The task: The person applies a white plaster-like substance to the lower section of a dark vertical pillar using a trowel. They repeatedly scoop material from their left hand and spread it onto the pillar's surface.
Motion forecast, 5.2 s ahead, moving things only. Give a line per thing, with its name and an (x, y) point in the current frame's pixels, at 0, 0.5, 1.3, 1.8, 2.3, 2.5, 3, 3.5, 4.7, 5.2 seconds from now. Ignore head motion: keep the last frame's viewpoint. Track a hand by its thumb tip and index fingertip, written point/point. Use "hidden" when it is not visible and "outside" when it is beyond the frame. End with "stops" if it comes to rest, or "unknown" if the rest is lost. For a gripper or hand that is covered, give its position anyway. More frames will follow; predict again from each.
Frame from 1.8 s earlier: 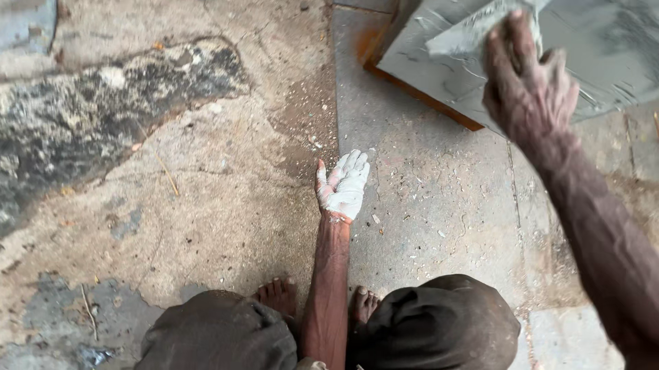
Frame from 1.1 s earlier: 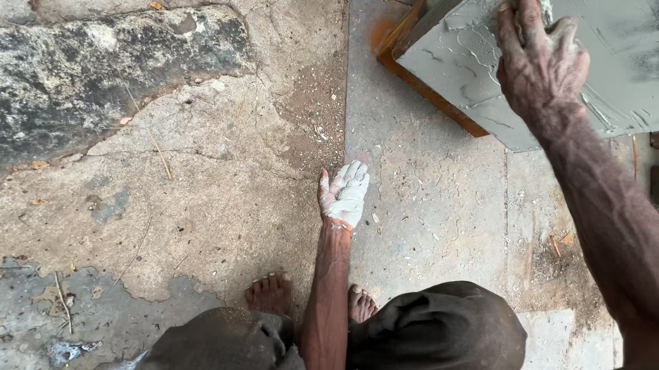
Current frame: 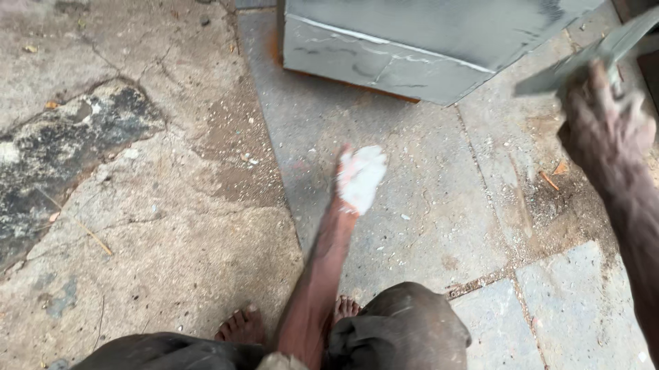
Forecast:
wide T-shaped plaster trowel: (589, 62) (369, 190) (412, 212) (361, 167) (358, 172) (368, 196) outside outside outside outside
left hand: (344, 149)/(378, 148) (322, 158)/(359, 134) (410, 136)/(426, 140) (312, 133)/(364, 137) (291, 114)/(331, 136) (263, 109)/(308, 104) (283, 136)/(317, 126) (288, 143)/(320, 131) (261, 135)/(300, 114) (283, 144)/(313, 128)
right hand: (576, 123)/(570, 85) (381, 235)/(379, 194) (435, 225)/(404, 213) (376, 213)/(377, 175) (374, 216)/(369, 182) (384, 210)/(374, 183) outside outside (439, 50)/(433, 5) outside

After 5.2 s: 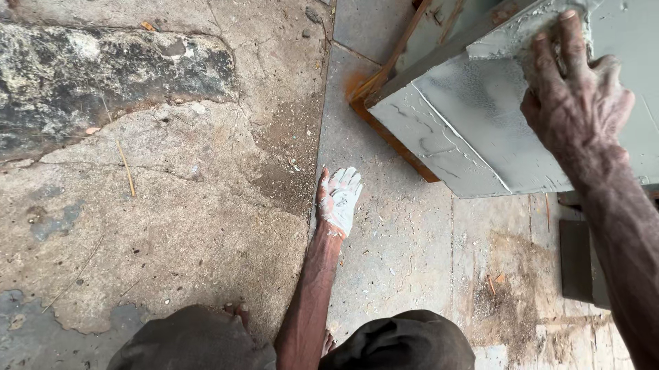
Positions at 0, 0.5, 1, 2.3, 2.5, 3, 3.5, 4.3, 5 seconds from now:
wide T-shaped plaster trowel: (541, 33) (577, 80) (493, 243) outside outside (487, 129) (373, 239) (432, 259) (388, 120)
left hand: (321, 170)/(345, 167) (324, 169)/(345, 166) (372, 183)/(413, 186) (342, 169)/(368, 169) (342, 170)/(369, 170) (360, 164)/(387, 163) (345, 182)/(363, 167) (301, 182)/(342, 178) (277, 191)/(309, 186)
right hand: (539, 96)/(540, 45) (568, 130)/(575, 92) (489, 283)/(469, 249) outside outside (476, 217)/(493, 180) (378, 284)/(392, 247) (439, 269)/(413, 248) (403, 153)/(394, 121)

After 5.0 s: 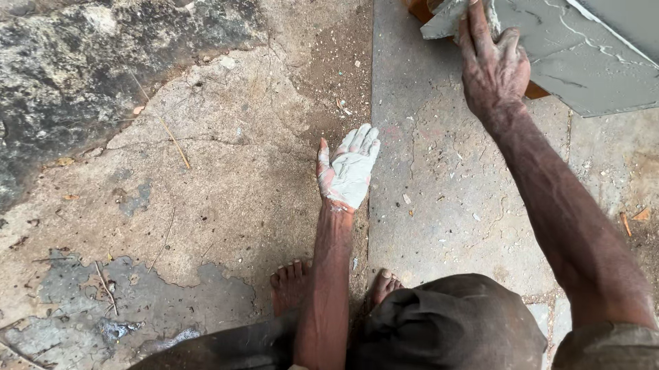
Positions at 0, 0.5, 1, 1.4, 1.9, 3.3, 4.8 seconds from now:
wide T-shaped plaster trowel: (458, 16) (472, 22) (548, 80) (621, 136) (513, 191) (495, 155) (618, 128)
left hand: (319, 139)/(358, 127) (319, 139)/(354, 128) (317, 141)/(350, 137) (366, 143)/(385, 147) (404, 143)/(441, 143) (326, 131)/(366, 123) (332, 132)/(365, 131)
right hand: (483, 62)/(467, 15) (497, 70)/(484, 21) (546, 121)/(547, 94) (590, 175)/(609, 134) (507, 222)/(486, 198) (482, 178)/(496, 154) (599, 166)/(607, 137)

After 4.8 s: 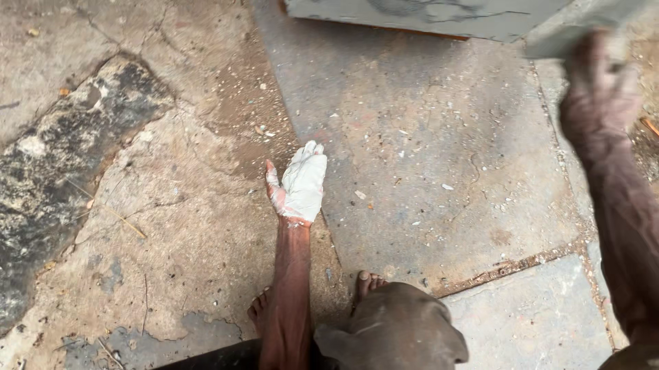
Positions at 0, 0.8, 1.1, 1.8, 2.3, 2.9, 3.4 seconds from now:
wide T-shaped plaster trowel: (585, 33) (371, 188) (435, 166) (430, 181) (413, 223) (407, 225) (403, 215)
left hand: (267, 162)/(307, 145) (296, 149)/(341, 117) (287, 149)/(328, 125) (365, 135)/(412, 143) (386, 113)/(405, 91) (385, 119)/(361, 73) (420, 113)/(399, 54)
right hand: (581, 85)/(574, 49) (387, 233)/(379, 191) (434, 201)/(412, 173) (441, 213)/(426, 188) (449, 238)/(397, 236) (445, 237)/(397, 244) (442, 228)/(396, 234)

